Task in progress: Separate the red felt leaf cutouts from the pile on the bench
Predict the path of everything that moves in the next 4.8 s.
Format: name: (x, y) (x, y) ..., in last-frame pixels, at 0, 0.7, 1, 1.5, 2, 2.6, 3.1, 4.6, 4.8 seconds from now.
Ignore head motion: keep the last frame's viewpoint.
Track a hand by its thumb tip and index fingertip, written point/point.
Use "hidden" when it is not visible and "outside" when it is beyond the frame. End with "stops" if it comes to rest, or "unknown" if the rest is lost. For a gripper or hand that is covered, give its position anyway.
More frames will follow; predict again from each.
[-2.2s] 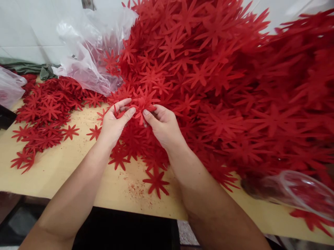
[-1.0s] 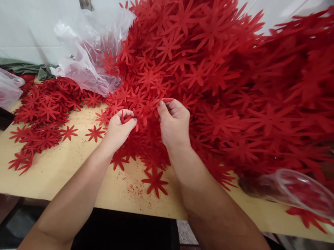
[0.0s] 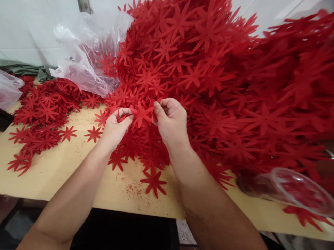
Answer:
left hand: (134, 116)/(134, 113) (131, 115)/(129, 108) (137, 114)/(134, 106) (137, 116)/(135, 106) (140, 117)/(137, 103) (142, 117)/(138, 113) (119, 104)/(116, 112) (141, 115)/(135, 115) (136, 113)/(132, 115)
right hand: (154, 101)/(156, 108) (154, 104)/(149, 98) (136, 111)/(140, 117) (154, 101)/(152, 111) (140, 112)/(137, 107) (140, 108)/(150, 122) (136, 115)/(143, 121) (136, 112)/(146, 123) (145, 105)/(154, 122)

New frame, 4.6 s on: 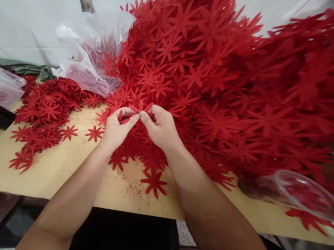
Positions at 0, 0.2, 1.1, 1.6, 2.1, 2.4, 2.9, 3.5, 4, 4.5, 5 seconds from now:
stack of red felt leaf cutouts: (139, 112) (141, 114) (132, 115) (132, 111) (130, 117) (139, 112) (133, 109) (130, 107) (131, 106) (135, 112) (138, 111)
left hand: (142, 114)/(136, 115) (138, 112)/(133, 115) (132, 113)/(128, 115) (131, 109)/(124, 108) unknown
right hand: (137, 111)/(147, 122) (146, 105)/(155, 121) (133, 118)/(138, 123) (150, 108)/(155, 105) (130, 121)/(131, 120) (138, 109)/(148, 124) (128, 122)/(129, 117) (140, 109)/(149, 124) (141, 108)/(144, 119) (140, 110)/(136, 114) (137, 111)/(137, 117)

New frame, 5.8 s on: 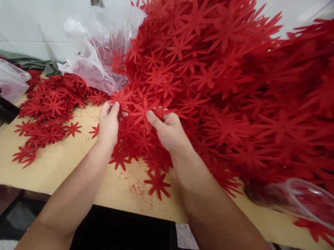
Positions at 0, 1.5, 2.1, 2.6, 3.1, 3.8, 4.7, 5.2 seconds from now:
stack of red felt leaf cutouts: (145, 112) (153, 109) (146, 114) (153, 108) (140, 110) (143, 111) (144, 112) (148, 110)
left hand: (121, 104)/(121, 106) (149, 114)/(150, 109) (123, 104)/(122, 105) (150, 115)/(148, 113) (134, 109)/(134, 114) (142, 111)/(142, 116) (144, 110)/(135, 121) (149, 115)/(142, 117)
right hand: (146, 112)/(142, 116) (153, 105)/(160, 125) (142, 114)/(146, 116) (157, 103)/(162, 124) (140, 116)/(139, 119) (140, 115)/(144, 114) (148, 111)/(149, 102) (155, 105)/(155, 112)

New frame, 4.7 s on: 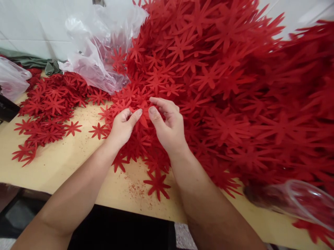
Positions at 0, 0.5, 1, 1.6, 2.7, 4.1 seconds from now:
stack of red felt leaf cutouts: (145, 111) (149, 110) (139, 115) hidden hidden hidden
stack of red felt leaf cutouts: hidden hidden hidden hidden (108, 97) (150, 110)
left hand: (145, 109)/(136, 121) (150, 114)/(143, 117) (145, 106)/(133, 122) (110, 102)/(115, 100) (111, 101)/(112, 101) (145, 111)/(147, 117)
right hand: (149, 110)/(149, 101) (155, 104)/(156, 111) (141, 116)/(140, 115) (162, 110)/(158, 107) (150, 112)/(148, 107) (149, 105)/(155, 115)

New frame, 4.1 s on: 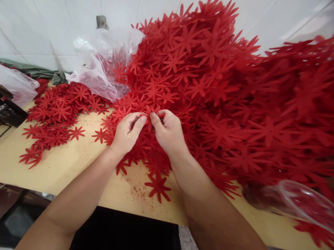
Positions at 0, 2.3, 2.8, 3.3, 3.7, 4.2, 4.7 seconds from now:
stack of red felt leaf cutouts: (149, 116) (145, 120) (148, 123) (153, 121) (147, 112) (143, 111) (150, 112)
left hand: (145, 117)/(147, 122) (143, 114)/(142, 118) (147, 116)/(148, 119) (151, 121)/(155, 119) (143, 114)/(150, 108) (146, 113)/(144, 122) (148, 116)/(149, 113)

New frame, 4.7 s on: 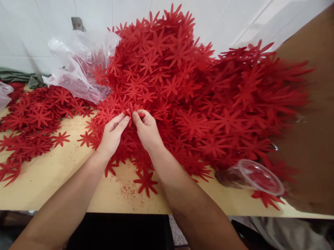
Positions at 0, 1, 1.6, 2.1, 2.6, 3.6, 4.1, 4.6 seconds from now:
stack of red felt leaf cutouts: (131, 113) (123, 118) (118, 114) (126, 121) (121, 121) (120, 119) (125, 117) (121, 120)
left hand: (129, 117)/(130, 114) (113, 111)/(109, 114) (115, 115)/(111, 114) (125, 119)/(121, 122) (119, 122)/(117, 122) (117, 118)/(115, 120) (123, 118)/(122, 116) (120, 123)/(119, 121)
right hand: (130, 110)/(133, 117) (122, 121)/(124, 123) (130, 113)/(138, 126) (117, 128)/(121, 125) (118, 128)/(121, 127) (118, 126)/(124, 121) (125, 119)/(125, 120) (122, 123)/(124, 118)

